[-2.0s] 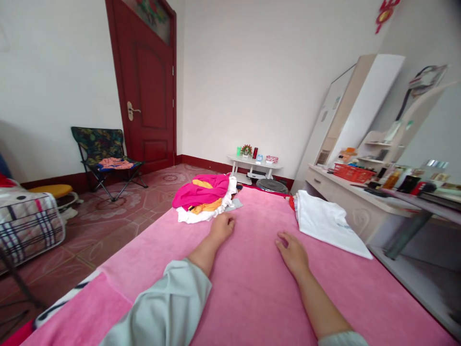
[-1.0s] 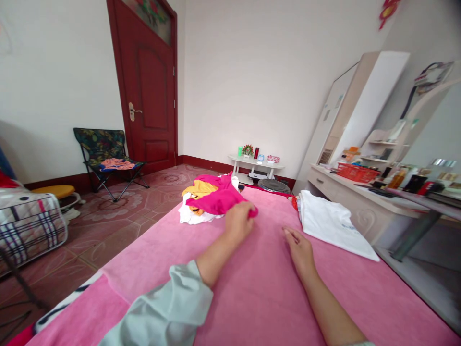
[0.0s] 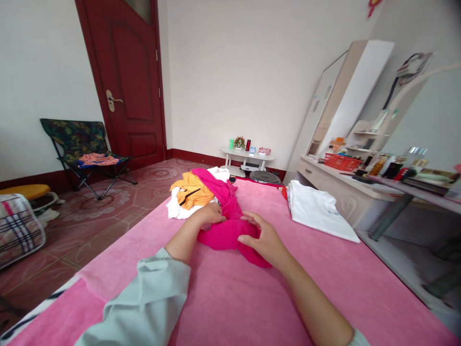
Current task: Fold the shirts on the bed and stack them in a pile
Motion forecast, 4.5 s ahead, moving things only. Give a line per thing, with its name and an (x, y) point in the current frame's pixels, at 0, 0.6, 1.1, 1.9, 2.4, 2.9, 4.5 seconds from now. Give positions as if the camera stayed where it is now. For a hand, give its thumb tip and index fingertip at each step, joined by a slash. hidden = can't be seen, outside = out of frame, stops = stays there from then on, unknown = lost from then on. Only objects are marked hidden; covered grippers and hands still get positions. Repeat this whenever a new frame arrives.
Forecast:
magenta T-shirt: (229, 225) (275, 221) (263, 218) (256, 254) (295, 229) (291, 222) (251, 225)
left hand: (225, 219)/(221, 220) (241, 207)/(243, 202) (243, 231)/(250, 226) (235, 223)/(238, 219) (232, 223)/(238, 215) (247, 230)/(251, 226) unknown
right hand: (240, 238)/(243, 212) (326, 219)/(337, 218) (279, 236)/(280, 237) (276, 236)/(280, 222) (323, 219)/(323, 213) (285, 247)/(290, 241) (282, 217)/(278, 216)

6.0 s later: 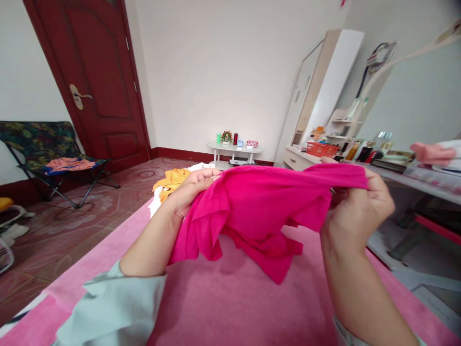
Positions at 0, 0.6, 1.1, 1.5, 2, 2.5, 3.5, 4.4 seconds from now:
magenta T-shirt: (259, 210) (232, 213) (247, 213) (268, 237) (237, 228) (239, 230) (261, 243) (239, 232)
left hand: (224, 183)/(223, 180) (191, 179)/(186, 176) (206, 209)/(212, 198) (221, 215)/(219, 211) (212, 211)/(207, 205) (212, 191)/(211, 194) (245, 244)/(248, 225) (221, 227)/(216, 211)
right hand: (340, 171)/(340, 165) (239, 251)/(239, 234) (271, 197)/(268, 200) (291, 188)/(290, 186) (268, 217)/(274, 205) (270, 213)/(270, 209) (326, 202)/(324, 202) (259, 234)/(260, 215)

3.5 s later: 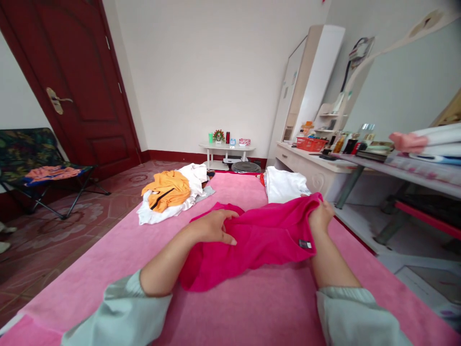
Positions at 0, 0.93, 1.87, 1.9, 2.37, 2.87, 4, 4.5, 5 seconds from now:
magenta T-shirt: (252, 240) (232, 231) (236, 244) (235, 231) (241, 213) (244, 212) (243, 239) (247, 236) (247, 236)
left hand: (234, 243)/(237, 224) (212, 228)/(206, 212) (191, 167)/(189, 171) (192, 164)/(189, 164) (207, 254)/(214, 229) (209, 227)/(214, 231) (158, 264)/(162, 277) (209, 248)/(217, 254) (242, 214)/(239, 205)
right hand: (313, 196)/(311, 196) (250, 231)/(251, 213) unknown

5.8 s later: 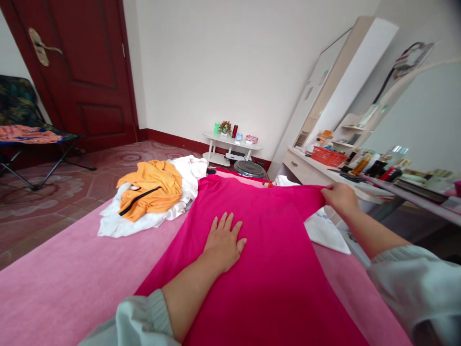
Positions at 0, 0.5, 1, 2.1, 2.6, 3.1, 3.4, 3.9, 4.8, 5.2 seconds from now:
magenta T-shirt: (252, 252) (252, 252) (251, 250) (255, 253) (254, 255) (252, 258) (251, 259) (251, 259) (251, 259) (247, 274)
right hand: (324, 192)/(322, 194) (300, 198)/(309, 192) (281, 194)/(285, 186) (318, 193)/(321, 200) unknown

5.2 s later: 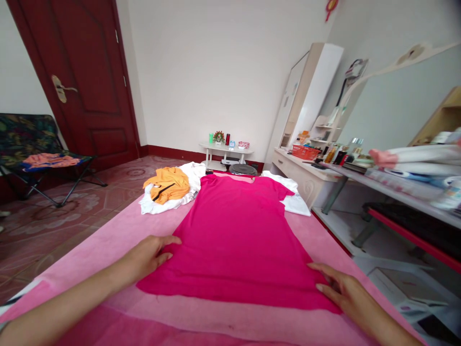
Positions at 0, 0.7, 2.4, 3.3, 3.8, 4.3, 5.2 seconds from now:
magenta T-shirt: (239, 233) (236, 225) (236, 225) (232, 223) (233, 223) (230, 222) (222, 219)
left hand: (172, 250)/(181, 243) (205, 232)/(211, 230) (219, 199)/(221, 198) (212, 185)/(214, 183) (220, 192)/(222, 186) unknown
right hand: (317, 281)/(307, 265) (278, 242)/(274, 234) (244, 204)/(247, 198) (244, 204)/(246, 198) (245, 204)/(247, 198) (244, 204)/(247, 198) (225, 192)/(223, 192)

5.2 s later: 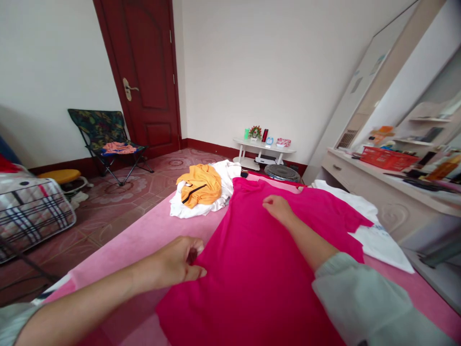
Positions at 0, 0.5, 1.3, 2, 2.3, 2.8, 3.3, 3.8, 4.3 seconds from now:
magenta T-shirt: (263, 252) (254, 253) (292, 249) (294, 248) (291, 244) (291, 240) (292, 240) (294, 251) (294, 251)
left hand: (208, 274)/(197, 267) (208, 279)/(202, 278) (317, 338)/(308, 345) (283, 237)/(277, 221) unknown
right hand: (264, 205)/(262, 204) (235, 177)/(237, 186) (298, 200)/(293, 204) (270, 210)/(260, 208) (260, 202)/(267, 186) (283, 190)/(286, 182) (293, 197)/(298, 184) (279, 210)/(282, 201) (295, 252)/(289, 230)

